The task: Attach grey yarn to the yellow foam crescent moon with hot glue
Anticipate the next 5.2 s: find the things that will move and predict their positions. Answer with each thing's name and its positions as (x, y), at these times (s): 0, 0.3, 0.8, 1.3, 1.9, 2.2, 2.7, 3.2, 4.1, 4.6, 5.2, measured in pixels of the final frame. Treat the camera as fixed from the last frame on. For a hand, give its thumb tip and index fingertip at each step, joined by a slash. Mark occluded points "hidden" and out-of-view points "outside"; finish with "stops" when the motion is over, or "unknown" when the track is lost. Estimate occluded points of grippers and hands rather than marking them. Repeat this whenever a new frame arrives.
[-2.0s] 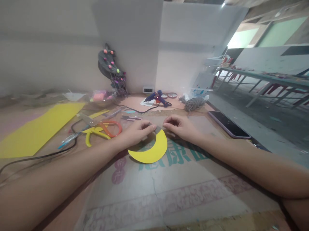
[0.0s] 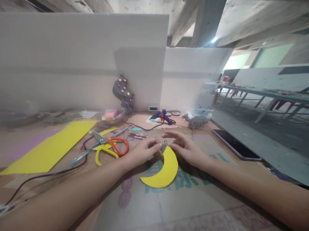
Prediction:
yellow foam crescent moon: (168, 173) (169, 174) (169, 177) (171, 157) (171, 143) (170, 140) (173, 128) (171, 130) (161, 119) (166, 128) (167, 130)
grey yarn strand: (166, 142) (168, 144) (168, 144) hidden hidden hidden hidden hidden (162, 156) (177, 142) (182, 136)
left hand: (164, 144)/(160, 152) (166, 146)/(161, 153) (165, 148)/(162, 154) (158, 136)/(157, 143) (156, 135)/(157, 145) (159, 138)/(155, 147) (157, 137)/(154, 144) (154, 133)/(153, 139) (145, 125)/(145, 132) (151, 130)/(148, 139) (152, 131)/(149, 138)
right hand: (170, 144)/(165, 133) (169, 146)/(164, 140) (170, 143)/(169, 146) (173, 136)/(172, 140) (177, 144)/(174, 145) (177, 146)/(170, 144) (176, 133)/(174, 134) (180, 129)/(177, 133) (173, 158)/(162, 149) (198, 134)/(196, 134) (199, 116)/(196, 117)

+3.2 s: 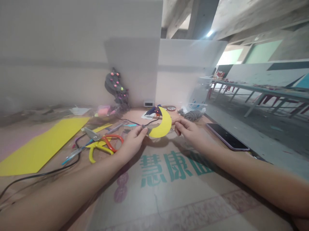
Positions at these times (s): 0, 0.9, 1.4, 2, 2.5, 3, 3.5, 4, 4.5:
yellow foam crescent moon: (166, 125) (155, 114) (160, 123) (162, 125) (162, 125) (165, 129) (165, 131) (165, 131) (161, 129)
blue hot glue gun: (154, 110) (154, 110) (154, 110) (154, 110) (154, 110) (154, 110) (156, 110) (159, 106) (183, 123)
grey yarn strand: hidden (157, 150) (172, 137) (176, 130) (185, 123) (185, 130) (175, 148) (175, 148) hidden
left hand: (148, 128)/(148, 134) (140, 120)/(140, 128) (145, 126)/(143, 134) (147, 126)/(144, 133) (147, 126)/(144, 134) (149, 129)/(146, 136) (149, 130)/(146, 138) (149, 130)/(146, 138) (147, 128)/(143, 136)
right hand: (175, 123)/(172, 128) (167, 151)/(157, 144) (192, 128)/(190, 128) (193, 111)/(190, 112) (212, 92)/(212, 92) (189, 115)/(188, 121) (159, 116)/(160, 113) (156, 111)/(158, 113) (177, 129)/(175, 131)

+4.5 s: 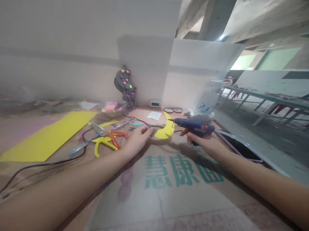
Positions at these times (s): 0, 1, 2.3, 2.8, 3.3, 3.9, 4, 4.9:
blue hot glue gun: (194, 126) (183, 143) (182, 143) (183, 142) (184, 141) (184, 140) stops
right hand: (186, 131)/(183, 134) (176, 148)/(174, 144) (176, 148)/(175, 144) (176, 146)/(173, 143) unknown

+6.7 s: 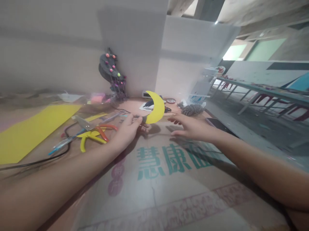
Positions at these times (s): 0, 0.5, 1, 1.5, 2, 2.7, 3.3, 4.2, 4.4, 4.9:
yellow foam crescent moon: (158, 110) (159, 110) (153, 106) (150, 98) (156, 100) (161, 115) (166, 127) (174, 136) (174, 138) (175, 139)
grey yarn strand: (162, 135) (171, 138) (170, 132) (165, 134) (171, 137) (158, 136) (164, 133) (170, 134) (170, 134) (171, 137)
left hand: (144, 117)/(143, 120) (143, 118)/(143, 120) (140, 114)/(137, 120) (139, 110)/(133, 116) (141, 110)/(136, 116) (152, 126)/(152, 124) (161, 144)/(161, 138) (165, 146)/(160, 144) (166, 148)/(161, 146) (168, 155)/(162, 149)
right hand: (172, 136)/(168, 123) (195, 138)/(195, 141) (195, 138)/(197, 139) (190, 145)/(191, 146) (190, 133)/(192, 133) (160, 145)/(156, 146) (167, 133)/(164, 137) (175, 125)/(177, 128) (173, 124)/(175, 126) (173, 127)/(174, 132)

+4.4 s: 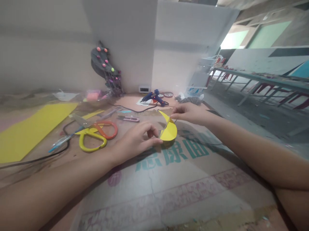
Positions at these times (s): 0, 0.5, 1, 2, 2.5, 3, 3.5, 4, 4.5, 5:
yellow foam crescent moon: (170, 130) (171, 131) (167, 122) (173, 128) (177, 129) (176, 127) (174, 128) (177, 133) (165, 117) (170, 116)
grey yarn strand: (166, 127) (168, 130) (162, 118) (176, 110) (175, 116) (167, 119) (158, 123) (159, 124) hidden hidden
left hand: (162, 140)/(156, 138) (163, 146)/(157, 141) (154, 125)/(151, 108) (154, 129)/(157, 121) (155, 129)/(157, 121) (154, 128)/(156, 120) (154, 129)/(156, 121) (156, 131)/(158, 122) (150, 122)/(145, 107) (152, 119)/(147, 127)
right hand: (169, 117)/(172, 119) (169, 120)/(171, 125) (169, 110)/(171, 116) (178, 106)/(178, 108) (176, 104)/(175, 107) (171, 118)/(165, 113) (162, 129)/(159, 125) (160, 124)/(162, 125) (166, 122)/(165, 123) (162, 124)/(165, 128)

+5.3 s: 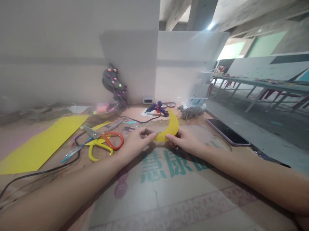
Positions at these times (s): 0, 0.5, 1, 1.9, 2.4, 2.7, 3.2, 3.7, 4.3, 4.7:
yellow foam crescent moon: (172, 128) (175, 126) (177, 142) (179, 142) (178, 140) (181, 150) stops
pink thread snips: (131, 128) (131, 128) (131, 128) (127, 126) (139, 115) (165, 130) (167, 140) stops
left hand: (157, 133)/(155, 136) (156, 132)/(156, 136) (159, 139)/(157, 143) (160, 141)/(161, 143) (160, 139)/(159, 141) (161, 140)/(160, 145) (161, 142)/(158, 147) (161, 142)/(156, 148) stops
right hand: (165, 136)/(169, 141) (167, 133)/(169, 136) (182, 116)/(175, 127) (135, 130)/(134, 127) (146, 119)/(142, 118) (174, 129)/(165, 124) (173, 138)/(168, 135) (172, 141)/(168, 137) stops

